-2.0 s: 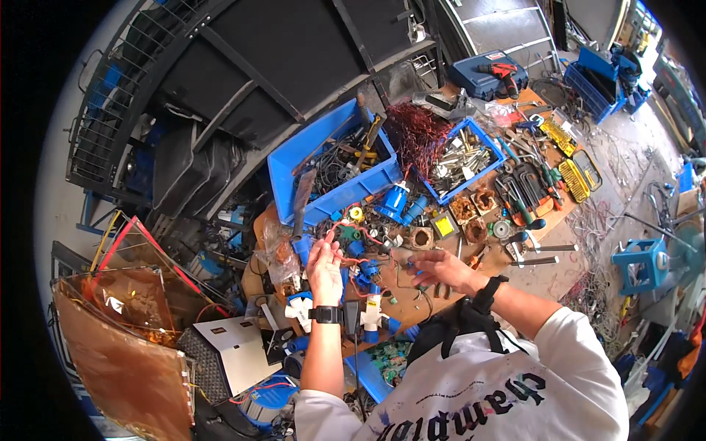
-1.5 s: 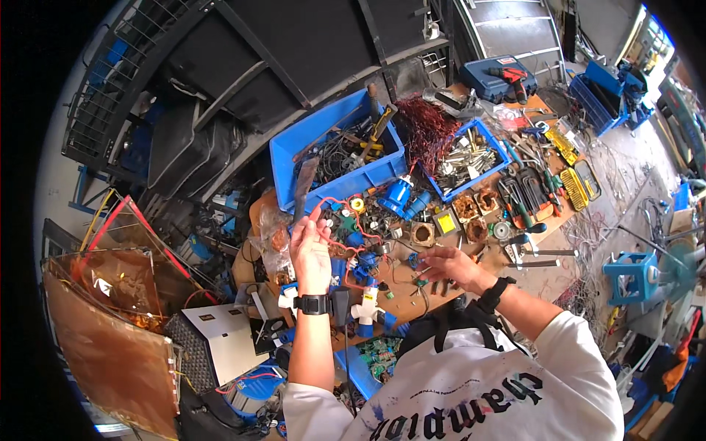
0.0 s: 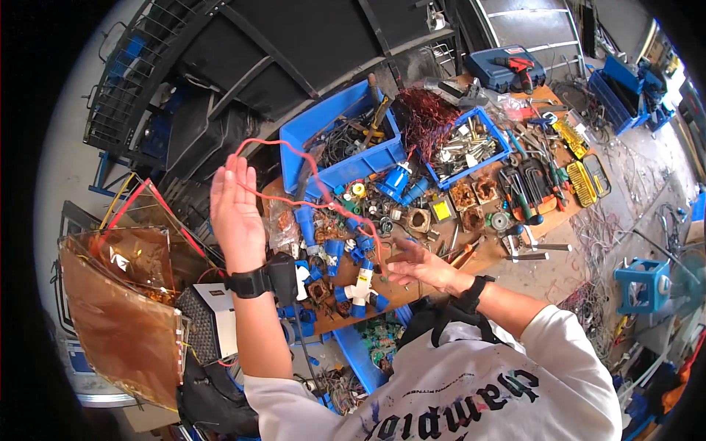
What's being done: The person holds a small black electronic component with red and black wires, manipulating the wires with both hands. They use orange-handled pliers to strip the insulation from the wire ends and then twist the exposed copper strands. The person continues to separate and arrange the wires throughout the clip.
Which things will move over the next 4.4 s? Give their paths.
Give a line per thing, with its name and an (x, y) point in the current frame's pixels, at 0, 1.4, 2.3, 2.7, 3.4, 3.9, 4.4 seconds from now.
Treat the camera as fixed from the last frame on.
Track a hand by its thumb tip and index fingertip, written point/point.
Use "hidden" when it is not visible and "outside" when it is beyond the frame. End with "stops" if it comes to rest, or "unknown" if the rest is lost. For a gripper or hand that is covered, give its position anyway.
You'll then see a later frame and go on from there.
red insulated wire: (307, 203) (285, 223) (402, 194) (363, 194) (310, 204) (356, 194) (396, 232)
left hand: (227, 171)/(226, 164) (189, 221)/(190, 202) (365, 241)/(387, 241) (306, 238)/(320, 238) (261, 259)/(267, 269) (270, 253)/(279, 266) (312, 245)/(326, 258)
right hand: (391, 268)/(396, 241) (293, 174)/(298, 176) (431, 194)/(426, 188) (429, 229)/(426, 210) (378, 281)/(375, 253) (379, 287)/(378, 266) (436, 257)/(427, 251)

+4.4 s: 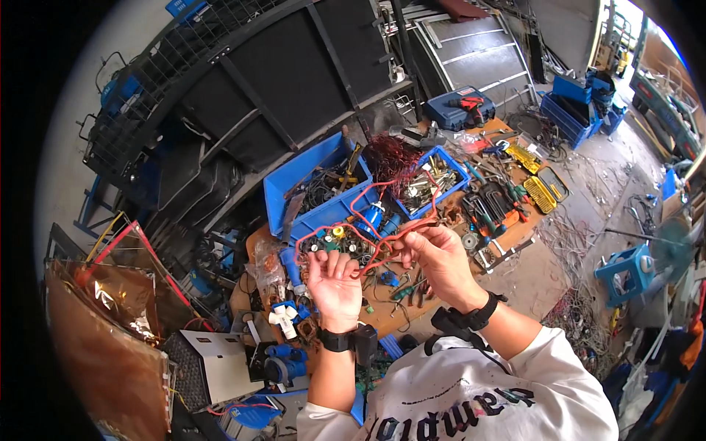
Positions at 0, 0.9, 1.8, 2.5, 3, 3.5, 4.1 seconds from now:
red insulated wire: (377, 226) (403, 214) (380, 239) (428, 215) (442, 228) (429, 244) (443, 241)
left hand: (308, 252)/(321, 260) (410, 268)/(389, 235) (384, 272)/(381, 260) (390, 291)/(381, 284) (335, 265)/(341, 268) (323, 259)/(330, 258) (332, 268)/(328, 261)
right hand: (410, 235)/(402, 233) (419, 214)/(415, 213) (374, 247)/(364, 256) (446, 210)/(436, 217) (454, 222)/(444, 230) (444, 236)/(434, 245) (461, 243)/(450, 250)

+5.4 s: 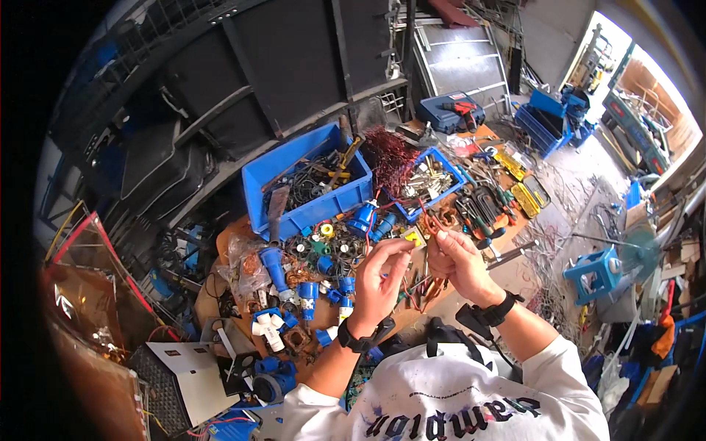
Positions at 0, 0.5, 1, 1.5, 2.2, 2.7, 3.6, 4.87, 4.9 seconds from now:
red insulated wire: (428, 237) (420, 230) (444, 246) (450, 272) (464, 266) (464, 259) (461, 259) (483, 209) (482, 210)
left hand: (407, 257)/(410, 243) (425, 256)/(421, 237) (463, 273)/(455, 263) (470, 290)/(464, 280) (477, 281)/(478, 271) (475, 273)/(473, 265) (479, 263)/(472, 257) (454, 282)/(450, 271) (468, 277)/(464, 266)
right hand: (442, 230)/(445, 256) (448, 248)/(418, 251) (467, 273)/(446, 275) (474, 294)/(463, 292) (486, 290)/(476, 285) (493, 281)/(480, 276) (485, 275)/(473, 272) (516, 213)/(512, 225) (515, 213)/(512, 225)

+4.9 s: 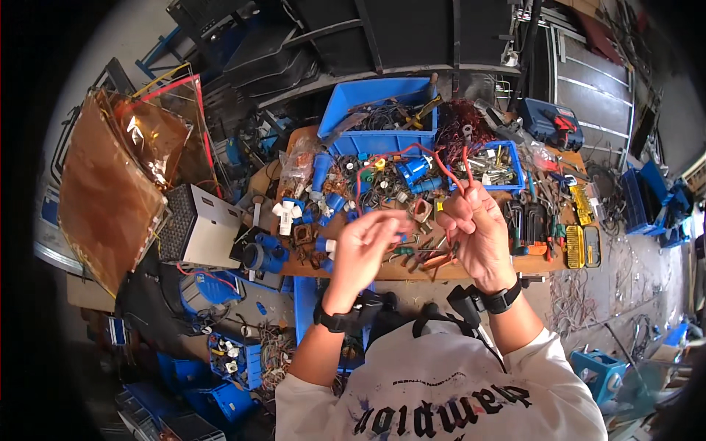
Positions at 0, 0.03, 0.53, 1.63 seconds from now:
red insulated wire: (436, 160) (434, 160) (436, 157) (427, 179)
left hand: (393, 223)/(401, 216) (404, 225)/(413, 217) (442, 260)/(443, 251) (393, 245)/(398, 238)
right hand: (478, 187)/(465, 194) (477, 186)/(464, 194) (473, 177)/(455, 178) (447, 226)/(446, 218)

